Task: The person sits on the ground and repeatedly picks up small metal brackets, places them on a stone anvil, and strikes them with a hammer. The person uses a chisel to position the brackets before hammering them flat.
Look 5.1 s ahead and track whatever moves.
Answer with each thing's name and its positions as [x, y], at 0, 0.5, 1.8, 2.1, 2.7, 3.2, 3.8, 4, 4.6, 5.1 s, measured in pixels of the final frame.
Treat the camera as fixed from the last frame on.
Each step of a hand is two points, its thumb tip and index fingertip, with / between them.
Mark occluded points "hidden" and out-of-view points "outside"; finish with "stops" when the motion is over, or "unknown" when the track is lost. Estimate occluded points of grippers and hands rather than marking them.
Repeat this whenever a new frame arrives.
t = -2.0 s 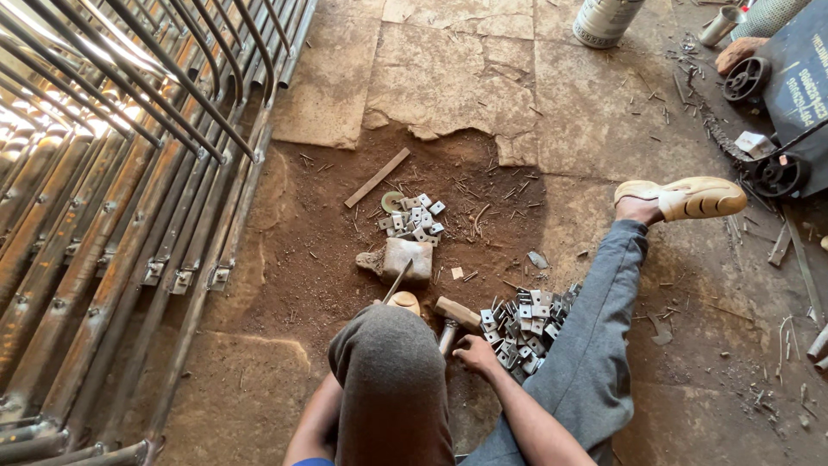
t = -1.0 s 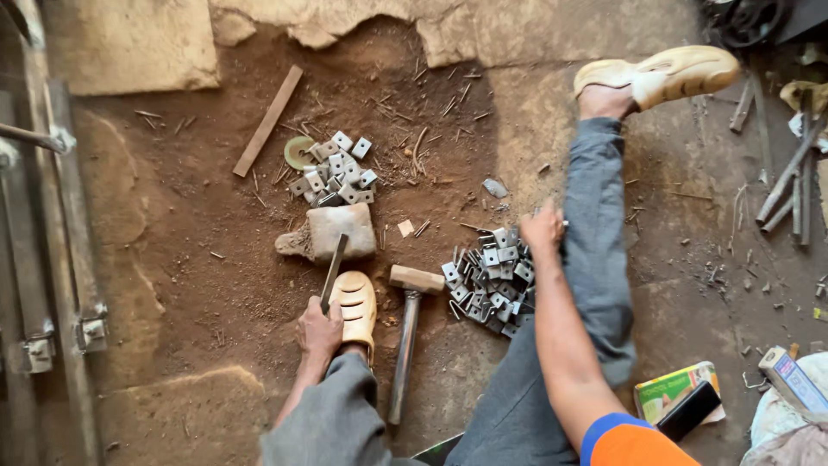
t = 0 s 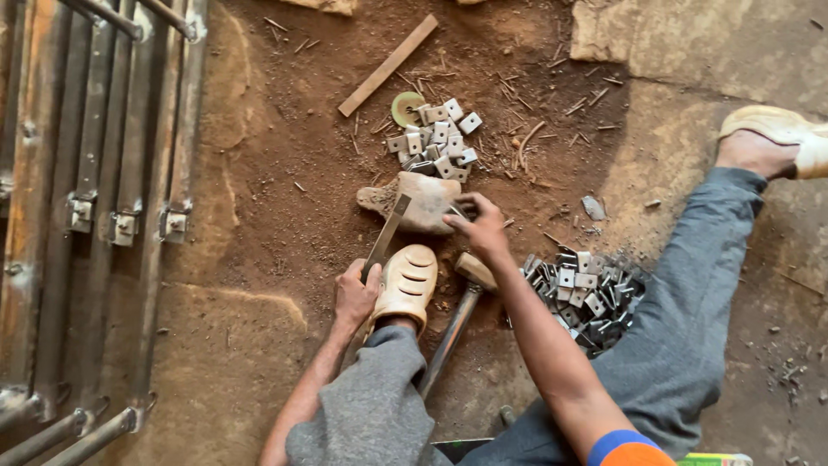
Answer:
sledge hammer with metal handle: [466, 306] [466, 306] [466, 306] [473, 310] [573, 224] [475, 231] [474, 222] [506, 186] [501, 193] [480, 274]
flat steel chisel bar: [386, 237] [404, 238] [418, 227] [419, 226] [419, 228] [420, 235] [419, 223] stops
small metal bracket: [459, 210] [441, 206] [442, 210] [441, 206] [441, 207] [440, 215] [441, 205] stops
left hand: [378, 265]/[374, 269] [385, 258]/[378, 270] [403, 231]/[382, 247] [403, 230]/[388, 251] [405, 233]/[389, 249] [405, 230]/[388, 245] [408, 233]/[391, 247] [407, 230]/[391, 244] [407, 229]/[391, 244] [409, 237]/[393, 252]
right hand: [448, 216]/[457, 204] [451, 214]/[450, 198] [478, 246]/[483, 240] [456, 328]/[478, 322] [531, 270]/[544, 260] [478, 247]/[487, 221] [483, 237]/[489, 212] [497, 218]/[511, 196] [483, 227]/[508, 197] [474, 301]/[487, 268]

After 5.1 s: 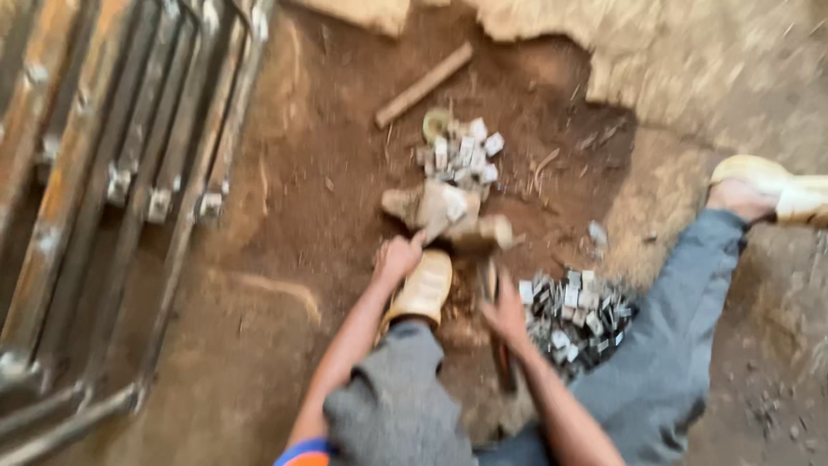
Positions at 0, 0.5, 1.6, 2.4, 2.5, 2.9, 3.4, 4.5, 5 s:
sledge hammer with metal handle: [489, 274] [482, 315] [480, 313] [480, 313] [480, 313] [480, 313] [480, 313] [726, 221] [525, 186]
flat steel chisel bar: [433, 227] [440, 205] [433, 234] [418, 233] [420, 234] [422, 228] [429, 223] [429, 219] [430, 213]
small metal bracket: [455, 210] [464, 167] hidden hidden hidden hidden hidden hidden hidden
small metal bracket: hidden hidden [617, 271] [455, 209] [453, 209] [452, 207] [453, 208] [452, 205] [453, 198]
left hand: [422, 235]/[403, 250] [421, 241]/[416, 232] [415, 260]/[410, 261] [395, 252]/[390, 261] [398, 251]/[392, 261] [405, 232]/[397, 247] [414, 224]/[399, 240] [413, 221]/[394, 235] [415, 214]/[397, 228]
right hand: [479, 302]/[493, 271] [498, 307]/[510, 297] [607, 274]/[612, 271] [447, 218]/[458, 193] [447, 220]/[453, 198] [462, 207]/[450, 198] [462, 205]/[454, 197] [536, 236]/[556, 213] [517, 216]/[526, 192]

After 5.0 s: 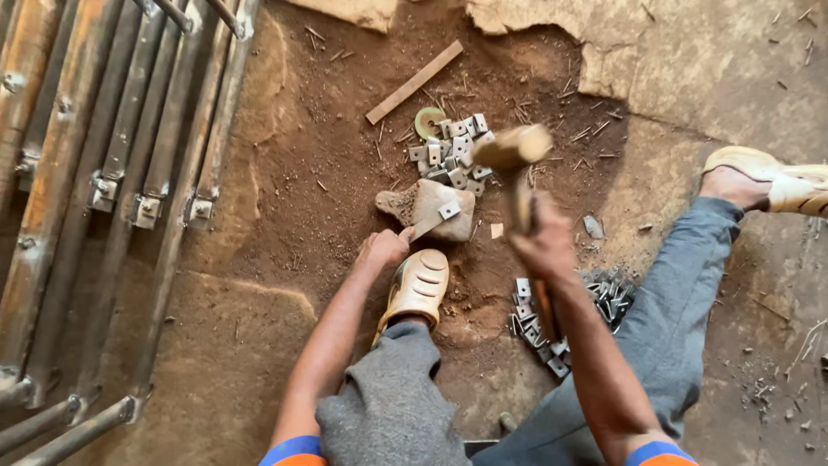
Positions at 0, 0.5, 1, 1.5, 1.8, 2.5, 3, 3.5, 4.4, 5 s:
sledge hammer with metal handle: [520, 201] [487, 234] [478, 235] [502, 235] [526, 202] [481, 325] stops
flat steel chisel bar: [426, 225] [426, 238] [424, 238] [431, 236] [430, 232] [426, 227] [432, 230] [413, 246] [419, 238] [423, 234]
small metal bracket: hidden hidden hidden hidden hidden hidden [571, 260] [504, 233] [448, 222] [448, 222]
left hand: [412, 227]/[393, 240] [413, 233]/[393, 245] [415, 236]/[397, 251] [417, 238]/[398, 251] [419, 234]/[399, 247] [416, 236]/[410, 246] [415, 252]/[406, 255] [393, 271]/[388, 272] [403, 242]/[389, 261] [408, 236]/[389, 252]
right hand: [513, 229]/[522, 204] [488, 250]/[502, 214] [483, 253]/[491, 223] [497, 259]/[501, 240] [508, 235]/[529, 206] [466, 339]/[482, 323] [552, 280]/[568, 269] [495, 238]/[511, 236] [457, 220]/[446, 216] [466, 223]/[449, 204]

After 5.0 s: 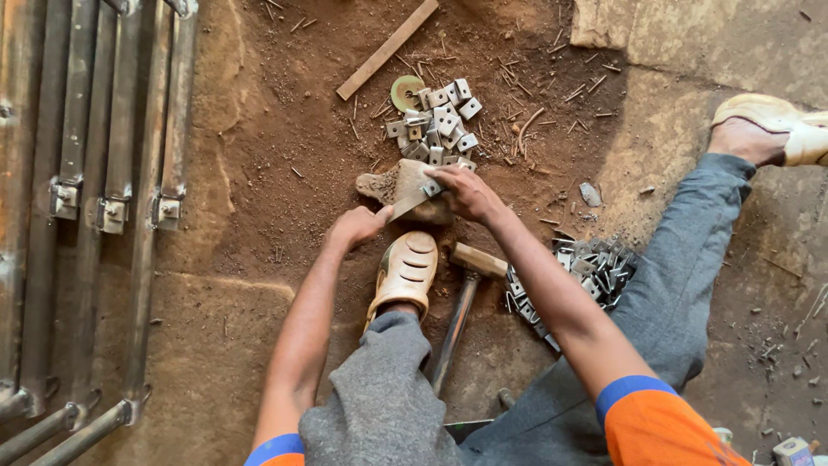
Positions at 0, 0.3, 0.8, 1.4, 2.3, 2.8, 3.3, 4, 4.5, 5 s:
sledge hammer with metal handle: [466, 298] [466, 298] [485, 295] [506, 174] [491, 182] [473, 192] [462, 201] [479, 267] [462, 301] [462, 301]
flat steel chisel bar: [406, 203] [406, 202] [407, 208] [406, 205] [410, 210] [408, 212] [411, 206] [412, 210] [419, 193] [381, 220]
left hand: [390, 207]/[372, 225] [391, 206]/[372, 221] [393, 213]/[374, 228] [390, 212]/[372, 227] [397, 214]/[379, 227] [398, 210]/[379, 225] [396, 214]/[376, 228] [396, 215]/[382, 230] [399, 220]/[392, 221] [370, 251]/[368, 251]
right hand: [449, 189]/[429, 170] [467, 278]/[494, 267] [467, 295]/[471, 290] [477, 209]/[484, 194] [492, 207]/[500, 173] [468, 228]/[480, 186] [468, 211]/[479, 183] [466, 288]/[483, 259] [476, 299]/[488, 284] [557, 252]/[559, 238]

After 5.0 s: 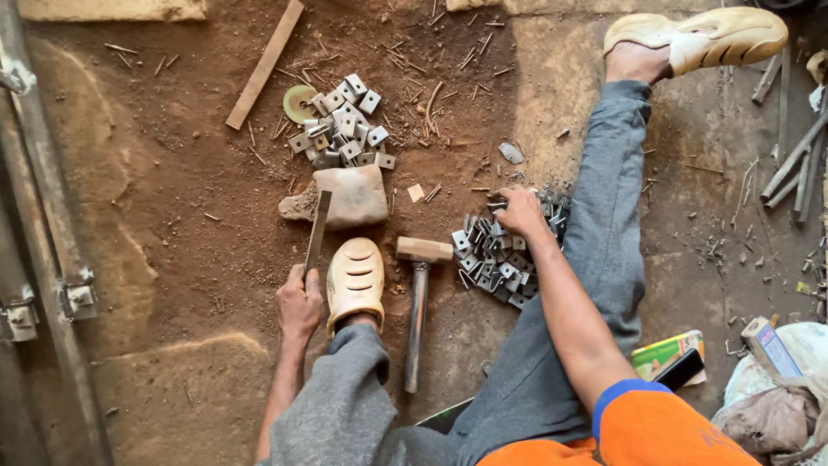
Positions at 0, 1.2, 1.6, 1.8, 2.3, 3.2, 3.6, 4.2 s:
sledge hammer with metal handle: [419, 287] [419, 287] [419, 287] [419, 287] [419, 287] [441, 275] [440, 270] [515, 163]
flat steel chisel bar: [316, 236] [332, 236] [329, 237] [331, 231] [339, 217] [339, 214] [337, 210] [346, 219]
small metal bracket: [497, 203] [403, 194] [357, 190] [353, 195] [357, 194] [358, 186] [357, 182] [364, 193]
left hand: [314, 270]/[313, 270] [315, 274]/[316, 267] [309, 259]/[313, 266] [315, 247]/[316, 260] [321, 230]/[312, 251] [322, 225]/[314, 245] [322, 223]/[315, 244] [328, 229]/[320, 250]
right hand: [498, 211]/[496, 197] [410, 194]/[401, 184] [369, 197]/[355, 182] [360, 198]/[347, 186] [373, 188]/[360, 177] [432, 270]/[424, 269] [428, 270]/[423, 270] [468, 208]/[475, 203]

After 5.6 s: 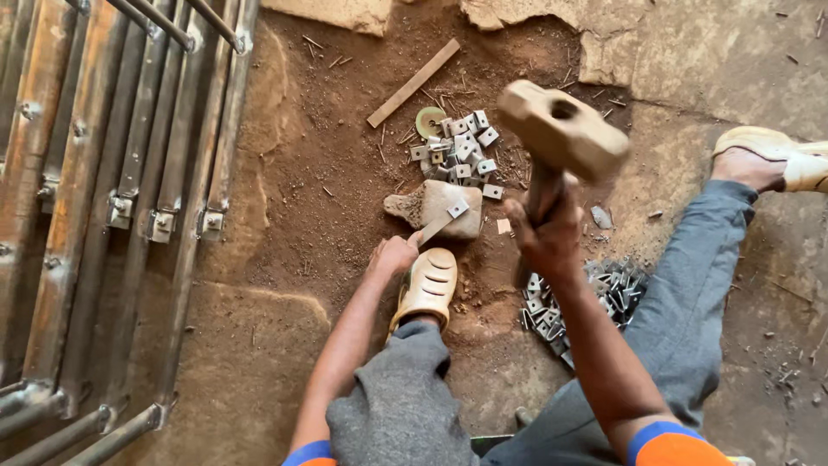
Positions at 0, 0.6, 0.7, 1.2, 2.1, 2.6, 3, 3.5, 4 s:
sledge hammer with metal handle: [550, 175] [544, 199] [513, 210] [537, 200] [476, 314] stops
flat steel chisel bar: [433, 227] [433, 230] [433, 229] [434, 227] [435, 216] [428, 236] [429, 239] [412, 234] [411, 234]
small metal bracket: [457, 208] [455, 212] [455, 211] [455, 207] [494, 167] [518, 142] stops
small metal bracket: [558, 255] [558, 255] [558, 255] [558, 255] [558, 255] [565, 254] [569, 247] [474, 205] [461, 208]
left hand: [420, 232]/[403, 246] [419, 234]/[404, 250] [419, 234]/[404, 250] [420, 233]/[406, 248] [420, 247]/[413, 247] [415, 267]/[407, 269] [413, 269]/[407, 272] [397, 263]/[390, 269] [396, 258]/[389, 266]
right hand: [514, 203]/[532, 189] [505, 225]/[524, 201] [492, 241]/[506, 214] [504, 222]/[526, 199] [486, 326]/[495, 312] [558, 259]/[566, 262] [547, 249]/[570, 239] [467, 217]/[470, 197] [459, 216]/[464, 214]

